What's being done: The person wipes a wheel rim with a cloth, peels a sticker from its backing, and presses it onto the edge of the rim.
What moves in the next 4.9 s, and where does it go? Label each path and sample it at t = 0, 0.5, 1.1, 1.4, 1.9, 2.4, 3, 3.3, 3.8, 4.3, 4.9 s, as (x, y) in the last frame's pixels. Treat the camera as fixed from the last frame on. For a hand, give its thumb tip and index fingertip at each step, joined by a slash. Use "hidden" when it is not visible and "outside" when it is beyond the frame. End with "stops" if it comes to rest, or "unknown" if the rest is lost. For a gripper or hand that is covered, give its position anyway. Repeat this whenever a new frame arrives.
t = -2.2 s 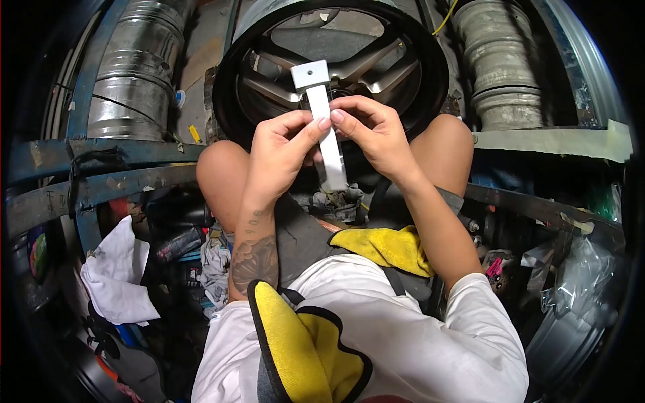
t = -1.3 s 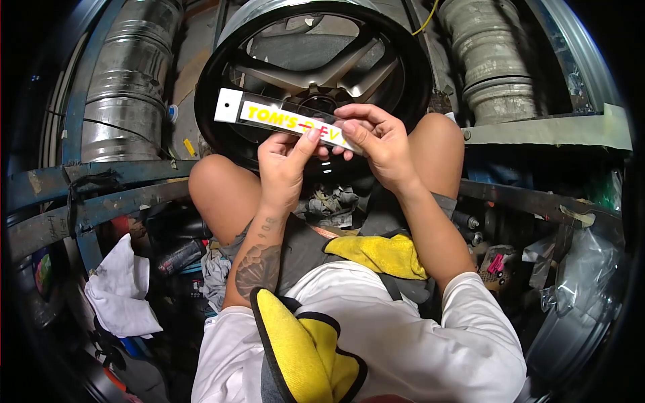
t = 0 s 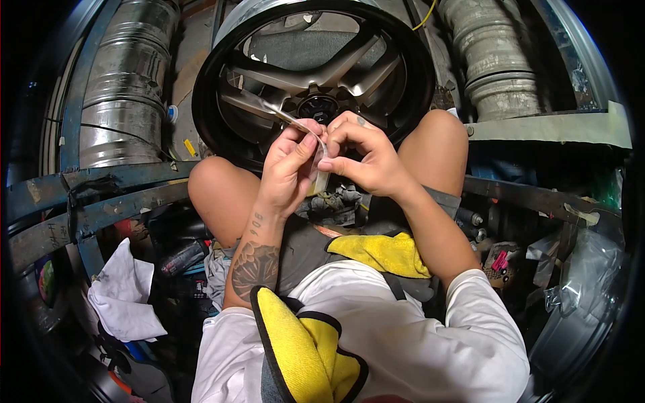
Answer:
clear sticker packet with white hang tab: (300, 126) (297, 123) (278, 126) (288, 126) (291, 134) (286, 136) (293, 133) (295, 138) (296, 144) (291, 149) (234, 149)
left hand: (310, 135)/(317, 126) (308, 130)/(311, 123) (281, 129)/(281, 119) (293, 132)/(291, 119) (299, 140)/(294, 130) (287, 140)/(284, 130) (296, 136)/(293, 126) (310, 142)/(301, 131) (308, 144)/(298, 142) (266, 136)/(265, 140) (227, 139)/(223, 134)
right hand: (325, 166)/(328, 152) (325, 155)/(323, 144) (337, 159)/(340, 151) (327, 151)/(319, 131) (326, 146)/(321, 140) (322, 150)/(318, 148) (327, 154)/(320, 142) (327, 152)/(323, 146) (331, 158)/(329, 152) (336, 174)/(331, 170) (359, 139)/(355, 142)

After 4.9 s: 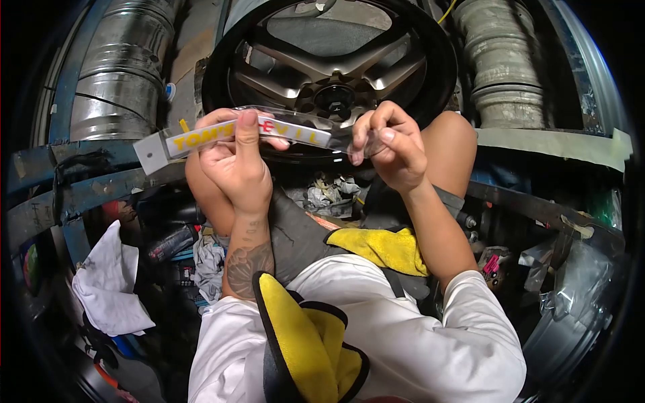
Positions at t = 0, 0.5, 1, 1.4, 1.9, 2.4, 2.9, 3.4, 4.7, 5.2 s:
clear sticker packet with white hang tab: (252, 127) (268, 121) (270, 120) (269, 116) (285, 113) (276, 123) (277, 116) (277, 115) (273, 123) (283, 126)
left hand: (245, 115)/(240, 109) (279, 113)/(279, 85) (286, 110)/(278, 106) (277, 108)/(272, 104) (314, 119)/(305, 95) (301, 116)/(285, 113) (298, 114)/(296, 109) (299, 117)/(294, 110) (312, 121)/(304, 99) (327, 122)/(323, 107)
right hand: (386, 131)/(379, 134) (370, 120)/(383, 105) (381, 107)/(379, 94) (386, 103)/(381, 82) (381, 103)/(376, 83) (388, 103)/(377, 92) (385, 101)/(387, 82) (375, 113)/(385, 91) (368, 109)/(368, 108) (370, 110)/(368, 110)

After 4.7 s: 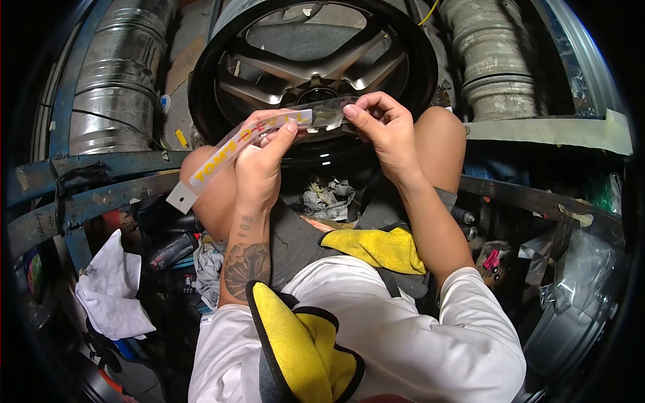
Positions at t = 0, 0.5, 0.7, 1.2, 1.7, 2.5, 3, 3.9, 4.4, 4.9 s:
clear sticker packet with white hang tab: (256, 130) (266, 132) (258, 142) (252, 129) (254, 129) (253, 129) (258, 132) (252, 141) (218, 135) (205, 132)
white sticker strip with yellow lettering: hidden hidden hidden hidden hidden hidden hidden (285, 143) (296, 125) (349, 115)
left hand: (293, 125)/(285, 105) (307, 125)/(304, 111) (298, 123)/(291, 125) (282, 125)/(283, 119) (284, 126)/(291, 112) (294, 128)/(291, 124) (287, 123)/(292, 132) (222, 115)/(250, 132) (180, 118)/(204, 131) (179, 120)/(196, 126)
right hand: (348, 110)/(349, 109) (349, 111)/(348, 111) (354, 107)/(349, 109) (342, 153)/(332, 121) (336, 143)/(325, 127) (321, 160)/(310, 142) (320, 156)/(313, 144) (330, 154)/(334, 143) (361, 128)/(361, 125) (416, 95)/(407, 97)

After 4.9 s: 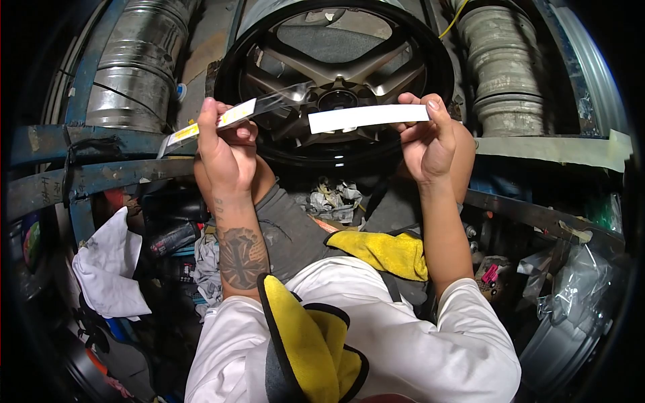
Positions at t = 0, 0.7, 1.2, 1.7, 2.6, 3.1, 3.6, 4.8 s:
clear sticker packet with white hang tab: (230, 117) (262, 115) (281, 135) (315, 113) (320, 119) (316, 121) (311, 123) (291, 132)
white sticker strip with yellow lettering: (369, 117) (369, 149) (374, 158) (390, 152) (390, 151) (388, 156) (383, 158) (381, 164)
left hand: (206, 102)/(221, 110) (284, 105)/(263, 92) (326, 125)/(318, 106) (298, 110)/(310, 99) (333, 120)/(333, 106) (335, 123)/(331, 107) (332, 122)/(335, 111) (350, 149)/(349, 136)
right hand: (433, 104)/(425, 105) (347, 137)/(354, 122) (356, 121)/(361, 94) (391, 107)/(404, 80) (382, 112)/(379, 107) (383, 114)/(374, 111) (375, 116)/(374, 116) (364, 153)/(367, 142)

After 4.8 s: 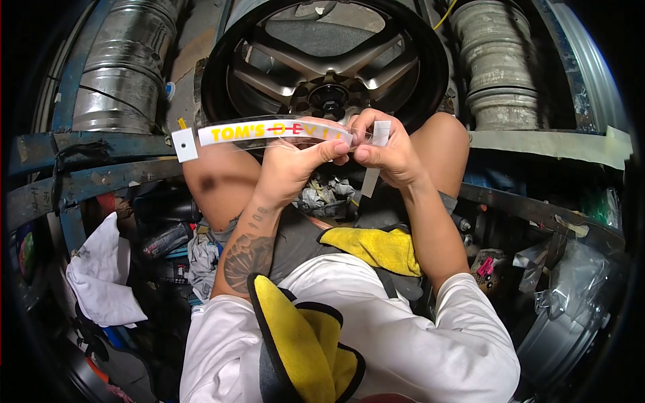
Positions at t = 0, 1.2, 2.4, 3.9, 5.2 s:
clear sticker packet with white hang tab: (280, 130) (275, 131) (289, 128) (56, 314) hidden
white sticker strip with yellow lettering: (375, 161) (372, 160) (373, 164) (342, 139) (346, 149)
left hand: (342, 146)/(341, 132) (344, 143)/(336, 130) (348, 137)/(320, 101) (62, 314)/(62, 324) (357, 170)/(354, 158)
right hand: (357, 150)/(360, 138) (348, 133)/(351, 125) (359, 132)/(344, 128) (348, 144)/(343, 147) (344, 127)/(342, 134)

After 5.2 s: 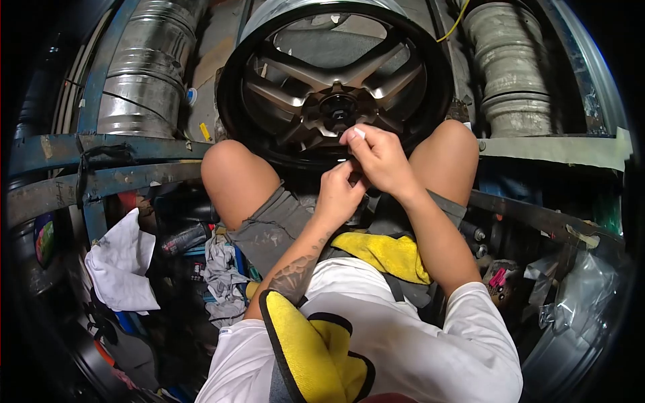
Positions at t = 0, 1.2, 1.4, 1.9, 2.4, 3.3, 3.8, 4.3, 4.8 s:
white sticker strip with yellow lettering: (355, 157) (349, 174) (355, 173) (337, 165) (338, 159) (340, 154) stops
left hand: (366, 177)/(363, 165) (360, 180)/(359, 186) (354, 176)/(358, 180) (307, 163)/(314, 167) (326, 159)/(324, 170) (328, 153)/(331, 165) (324, 153)/(331, 162) stops
right hand: (351, 135)/(350, 142) (348, 175)/(356, 169) (356, 164)/(362, 163) (348, 165)/(347, 170) (346, 161)/(347, 167) (346, 178)/(350, 153) stops

